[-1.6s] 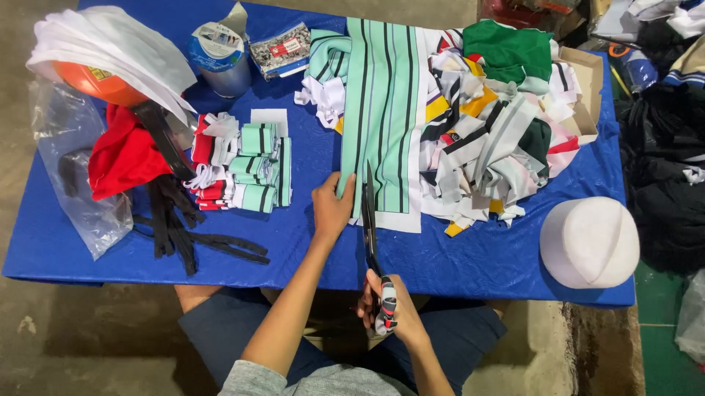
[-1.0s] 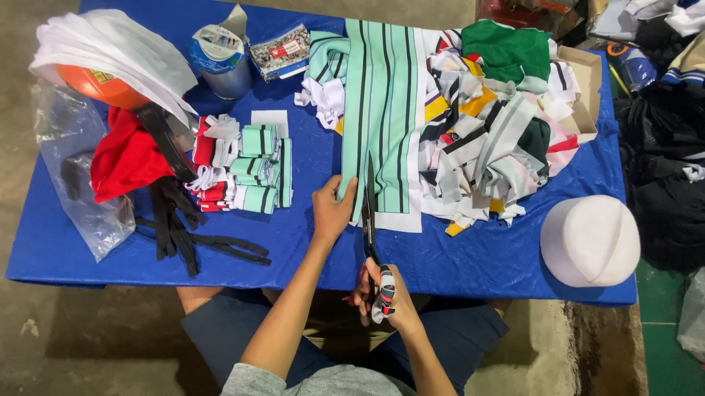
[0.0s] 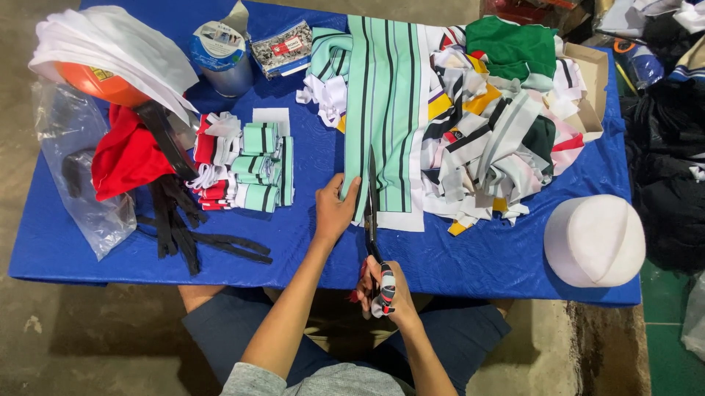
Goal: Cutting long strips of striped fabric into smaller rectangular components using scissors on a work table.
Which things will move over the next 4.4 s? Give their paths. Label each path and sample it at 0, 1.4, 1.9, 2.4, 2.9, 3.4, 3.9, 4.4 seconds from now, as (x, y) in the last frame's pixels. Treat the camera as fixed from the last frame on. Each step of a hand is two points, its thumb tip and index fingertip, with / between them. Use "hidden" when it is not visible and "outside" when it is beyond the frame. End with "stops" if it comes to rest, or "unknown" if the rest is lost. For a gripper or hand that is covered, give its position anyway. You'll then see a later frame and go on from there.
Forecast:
left hand: (357, 179)/(347, 198) (359, 182)/(350, 199) (357, 182)/(357, 192) (349, 171)/(355, 181) (362, 155)/(366, 164) (359, 172)/(362, 179) (360, 175)/(343, 199) (360, 176)/(346, 199)
right hand: (367, 256)/(368, 290) (370, 257)/(369, 289) (358, 268)/(364, 290) (369, 255)/(372, 290) (371, 256)/(372, 289) (373, 263)/(370, 291) stops

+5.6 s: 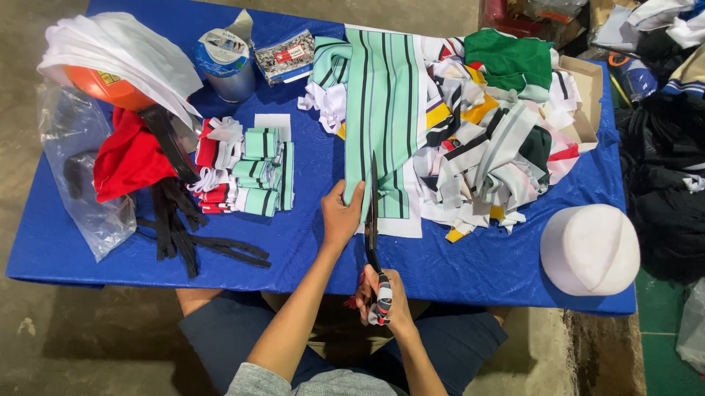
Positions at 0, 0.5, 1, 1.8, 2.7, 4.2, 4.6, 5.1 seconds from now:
left hand: (360, 183)/(344, 205) (362, 185)/(347, 208) (362, 185)/(349, 206) (362, 186)/(352, 205) (360, 189)/(355, 203) (361, 170)/(346, 190) stops

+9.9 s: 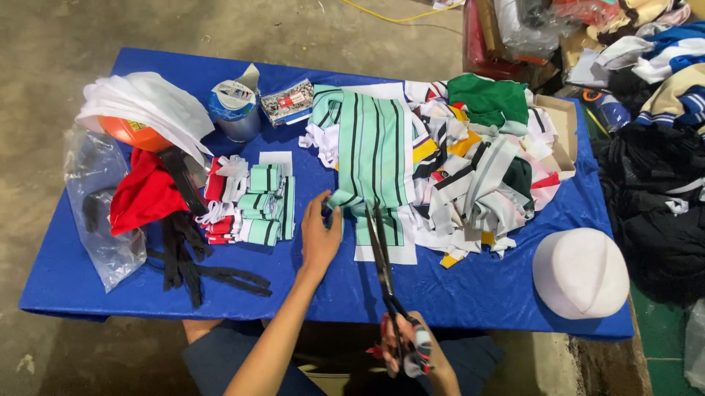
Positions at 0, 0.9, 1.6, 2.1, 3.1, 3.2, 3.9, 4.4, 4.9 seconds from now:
large black scissors with cloth-wrapped handles: (387, 286) (398, 205) (400, 211) (400, 211) (397, 205) (396, 207) (426, 227) (405, 210) (410, 209)
left hand: (336, 208)/(329, 191) (346, 235)/(348, 230) (258, 289)/(269, 281) (253, 291)/(269, 286) (382, 272)/(376, 239) (384, 277)/(376, 244) (375, 287)/(379, 287) (371, 180)/(364, 156) (357, 176)/(340, 150)
right hand: (392, 326)/(394, 344) (395, 244)/(407, 233) (414, 303)/(415, 301) (422, 302)/(414, 302) (392, 250)/(407, 244) (392, 248)/(409, 247) (465, 261)/(422, 269) (449, 234)/(401, 236) (448, 233)/(407, 233)

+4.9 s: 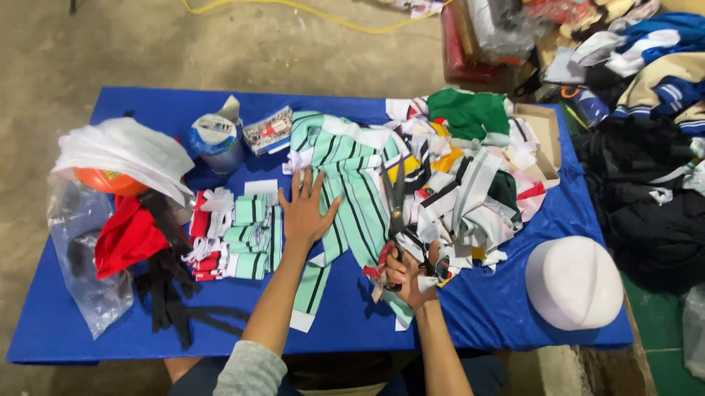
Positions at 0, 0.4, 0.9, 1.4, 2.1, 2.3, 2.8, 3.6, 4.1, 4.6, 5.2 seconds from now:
large black scissors with cloth-wrapped handles: (397, 225) (395, 222) (396, 223) (401, 223) (405, 266) (397, 298) (376, 323) (360, 312) stops
long mint-green striped fabric: (356, 195) (351, 193) (354, 195) (355, 188) (353, 201) (351, 203) (350, 205) (349, 209) stops
left hand: (341, 197)/(322, 172) (334, 193)/(318, 174) (336, 199)/(326, 189) (356, 200)/(335, 174) (332, 238)/(327, 235) (336, 240)/(326, 238) (321, 225)/(319, 230) (340, 249)/(337, 237) stops
right hand: (436, 247)/(395, 250) (437, 241)/(395, 250) (436, 239)/(396, 250) (438, 241)/(399, 251) (431, 299)/(404, 305) (428, 329)/(400, 320) (394, 343)/(383, 357) (356, 337)/(367, 359) (350, 335)/(366, 358) stops

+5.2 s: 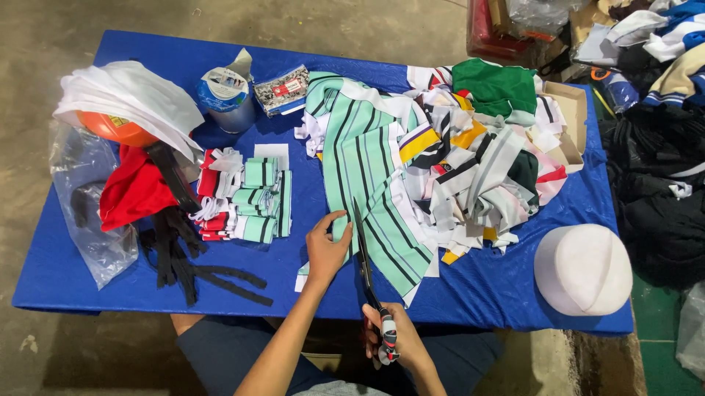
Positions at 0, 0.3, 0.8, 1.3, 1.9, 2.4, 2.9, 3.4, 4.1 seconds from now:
large black scissors with cloth-wrapped handles: (367, 282) (366, 281) (366, 279) (364, 276) (363, 277) (365, 254) (361, 240) stops
long mint-green striped fabric: (360, 179) (360, 179) (359, 179) (359, 178) (359, 177) (360, 172) (358, 168) stops
left hand: (350, 223)/(346, 211) (349, 224)/(346, 211) (349, 224)/(345, 209) (349, 225)/(345, 211) (349, 226)/(345, 210) (346, 207)/(341, 192) (345, 194)/(341, 179) (342, 195)/(339, 181) (341, 199)/(337, 183)
right hand: (360, 304)/(372, 332) (360, 302)/(371, 340) (365, 302)/(372, 338) (369, 297)/(372, 332) (362, 297)/(368, 332) (369, 269)/(369, 300) (364, 255)/(366, 283) (360, 248)/(363, 276) (359, 247)/(362, 276)

